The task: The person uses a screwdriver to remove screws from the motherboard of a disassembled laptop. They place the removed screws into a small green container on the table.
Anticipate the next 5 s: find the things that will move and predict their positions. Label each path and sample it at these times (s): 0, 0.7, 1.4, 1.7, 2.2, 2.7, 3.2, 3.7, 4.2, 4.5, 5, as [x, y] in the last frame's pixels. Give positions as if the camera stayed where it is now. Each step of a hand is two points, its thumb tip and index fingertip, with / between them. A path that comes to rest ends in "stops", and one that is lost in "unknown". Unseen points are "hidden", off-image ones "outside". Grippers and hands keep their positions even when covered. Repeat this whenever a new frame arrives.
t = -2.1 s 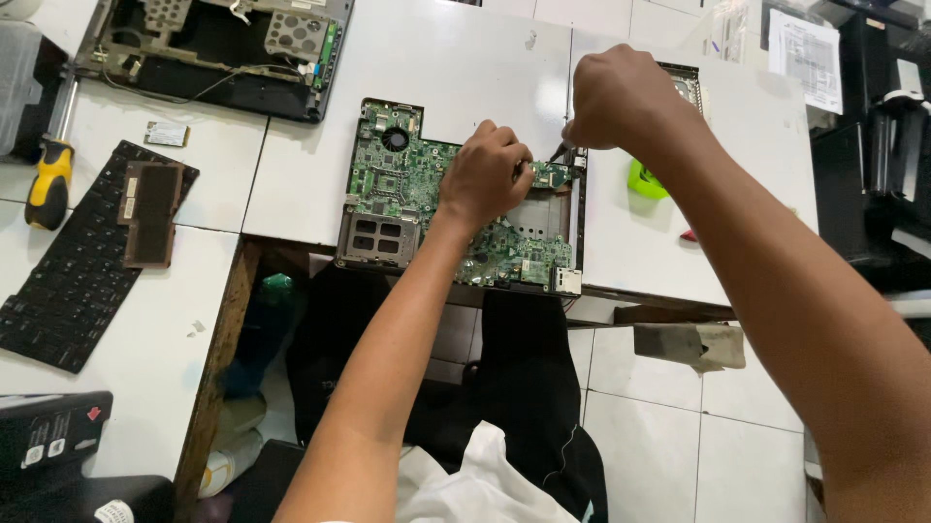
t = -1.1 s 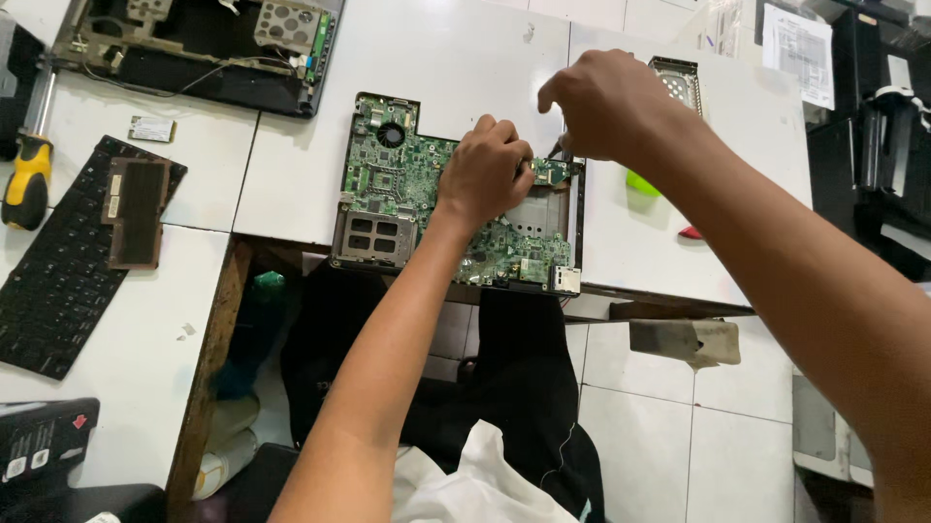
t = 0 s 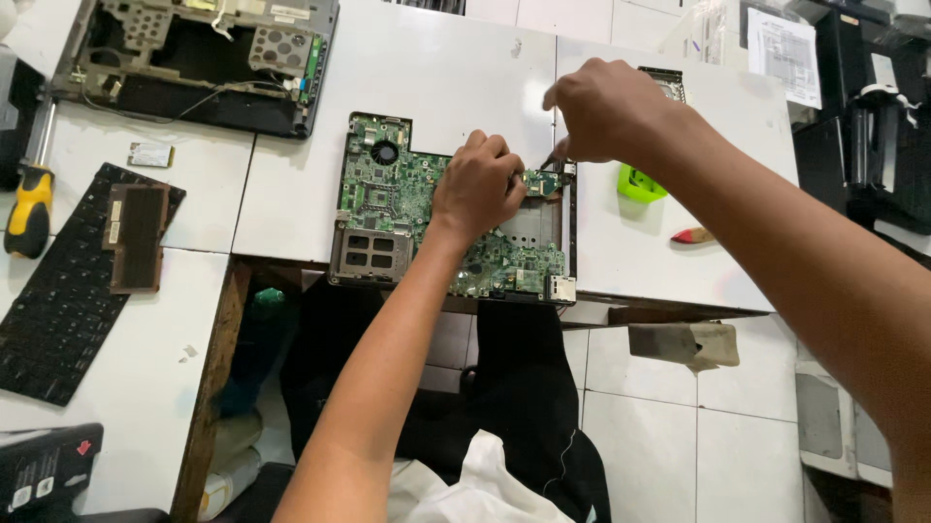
black and silver precision screwdriver: [557, 154] [556, 156] [553, 160] [551, 164] [549, 166] [616, 165] [579, 188] [580, 188] [580, 182] stops
left hand: [517, 176]/[514, 173] [518, 177]/[516, 173] [518, 178]/[515, 172] [517, 179]/[514, 174] [535, 182]/[535, 165] [535, 177]/[535, 175] [535, 174]/[527, 164] [550, 169]/[528, 168] [554, 154]/[522, 172] [534, 175]/[542, 179] [542, 177]/[533, 167]
right hand: [557, 158]/[548, 106] [563, 155]/[546, 117] [582, 138]/[592, 146] [585, 136]/[589, 155] [582, 143]/[589, 162] [609, 171]/[619, 155] [572, 191]/[585, 187] [575, 190]/[585, 186] stops

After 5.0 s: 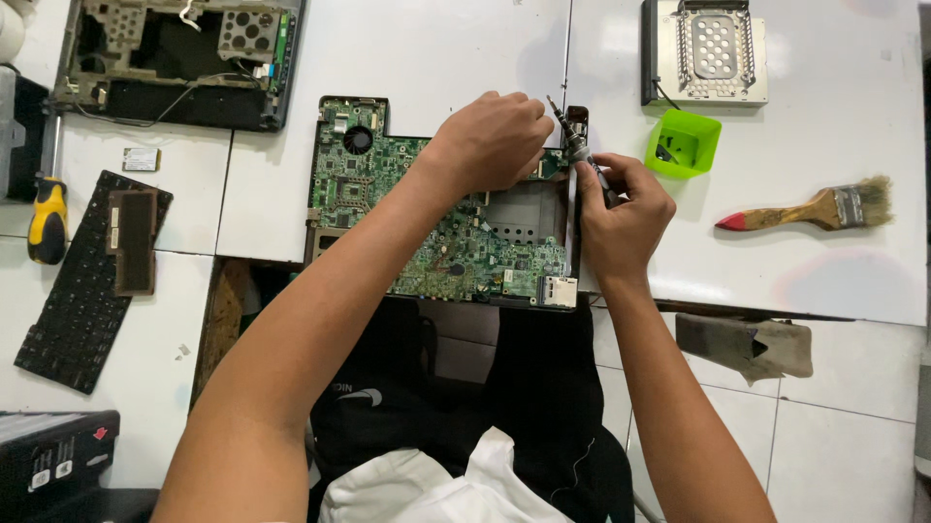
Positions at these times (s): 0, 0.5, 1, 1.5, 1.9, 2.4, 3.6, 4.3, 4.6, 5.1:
left hand: [542, 150]/[532, 137] [533, 141]/[536, 137] [524, 143]/[524, 158] [550, 83]/[552, 88] [470, 103]/[479, 93] [409, 243]/[411, 211] [521, 240]/[499, 236] [504, 318]/[521, 278] [513, 306]/[521, 279] [530, 276]/[532, 270]
right hand: [583, 164]/[593, 163] [584, 164]/[593, 161] [584, 163]/[593, 162] [600, 156]/[606, 156] [597, 155]/[602, 154] [597, 151]/[606, 152] [568, 165]/[589, 153] [579, 165]/[595, 160] [587, 170]/[602, 163] [587, 171]/[604, 166]

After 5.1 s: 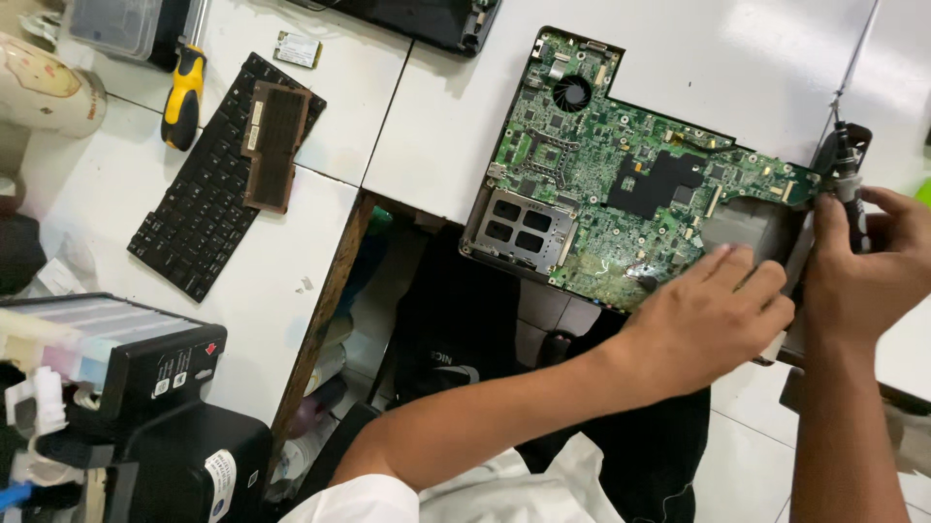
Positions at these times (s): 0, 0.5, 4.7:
left hand: [756, 312]/[766, 308] [759, 363]/[773, 289] [776, 302]/[771, 317]
right hand: [831, 196]/[858, 196] [829, 198]/[859, 194] [832, 268]/[854, 230]

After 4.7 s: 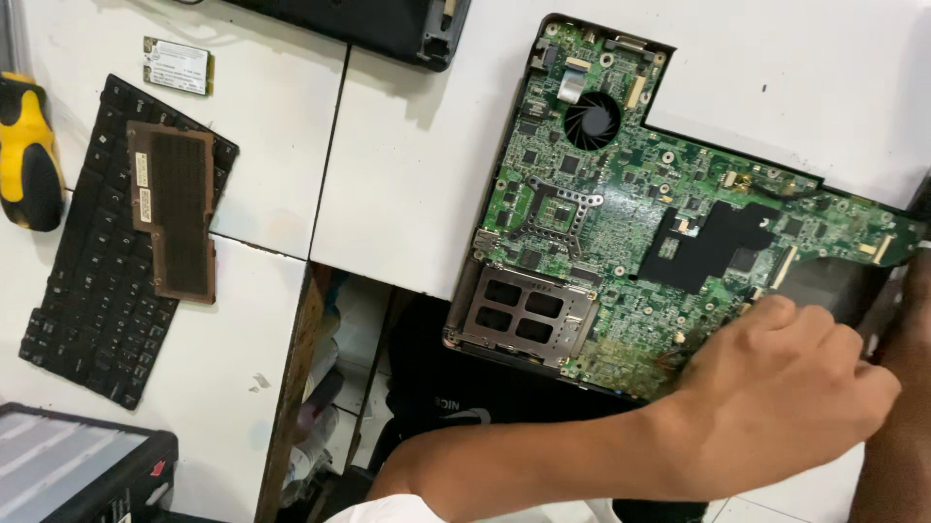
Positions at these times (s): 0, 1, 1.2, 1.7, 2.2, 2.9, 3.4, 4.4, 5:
black and silver precision screwdriver: hidden outside outside outside [903, 211] [868, 206] stops
left hand: [841, 379]/[835, 402] [867, 418]/[844, 392] [874, 390]/[897, 362] [753, 121]/[753, 119] [760, 75]/[685, 89] outside/[739, 25] outside/[741, 20] outside/[733, 30] [732, 162]/[683, 133]
right hand: [889, 284]/[927, 244] outside outside outside [910, 239]/[903, 203] [893, 224]/[886, 194] [895, 212]/[889, 189] [896, 216]/[888, 184] [891, 201]/[897, 183]

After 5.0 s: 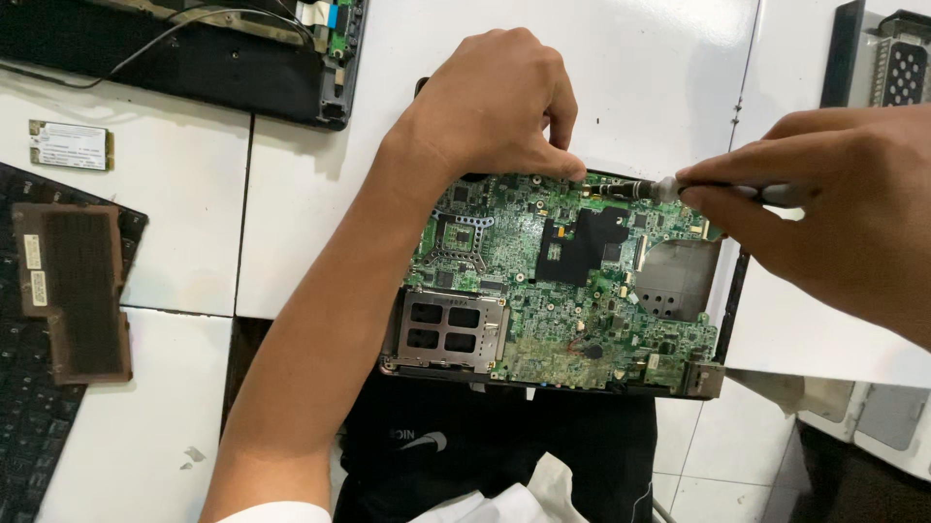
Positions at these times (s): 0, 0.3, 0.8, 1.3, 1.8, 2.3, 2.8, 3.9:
black and silver precision screwdriver: [673, 189] [676, 186] [673, 185] [637, 173] [621, 182] [625, 182] [641, 179] [655, 177]
left hand: [587, 174]/[547, 157] [585, 176]/[549, 158] [588, 178]/[547, 156] [586, 170]/[554, 156] [584, 169]/[550, 155] [586, 172]/[553, 152] [592, 171]/[555, 153] outside
right hand: [687, 188]/[688, 175] [693, 192]/[689, 171] [681, 166]/[702, 169] [741, 136]/[766, 211] [649, 191]/[799, 233] [706, 157]/[708, 205] [625, 184]/[708, 158] [641, 195]/[672, 137]

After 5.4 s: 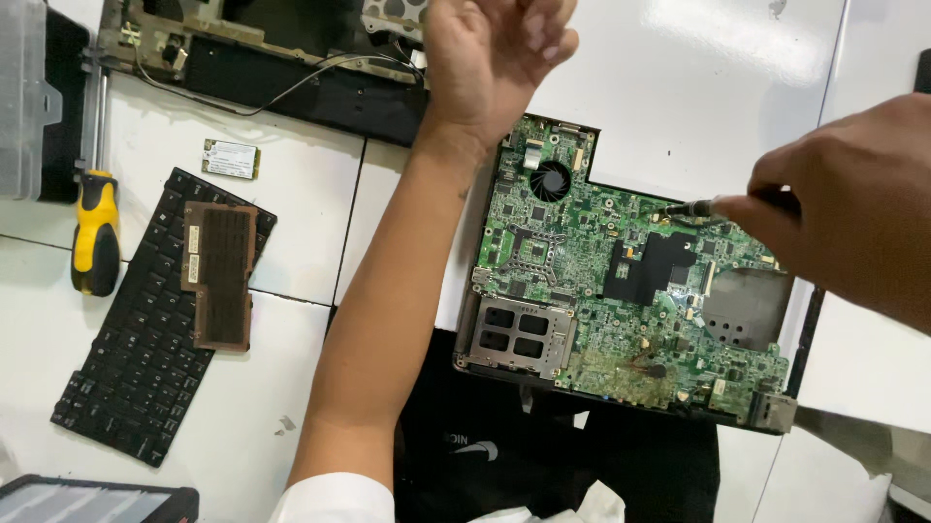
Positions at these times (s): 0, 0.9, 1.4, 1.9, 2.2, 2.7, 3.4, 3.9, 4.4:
black and silver precision screwdriver: [717, 208] [721, 212] [700, 213] [780, 206] [783, 198] [925, 238] [848, 263] [835, 255] [857, 253]
left hand: outside/[508, 23] outside/[490, 17] [642, 73]/[665, 60] [651, 202]/[665, 189] [676, 184]/[671, 182] [745, 142]/[737, 149] [767, 220]/[776, 190] [699, 265]/[774, 230] [698, 250]/[725, 230]
right hand: [715, 207]/[770, 221] [703, 237]/[747, 210] [764, 234]/[755, 229] [799, 226]/[776, 187] [800, 224]/[786, 181] outside [853, 282]/[854, 270] [795, 285]/[843, 259] [847, 269]/[863, 254]

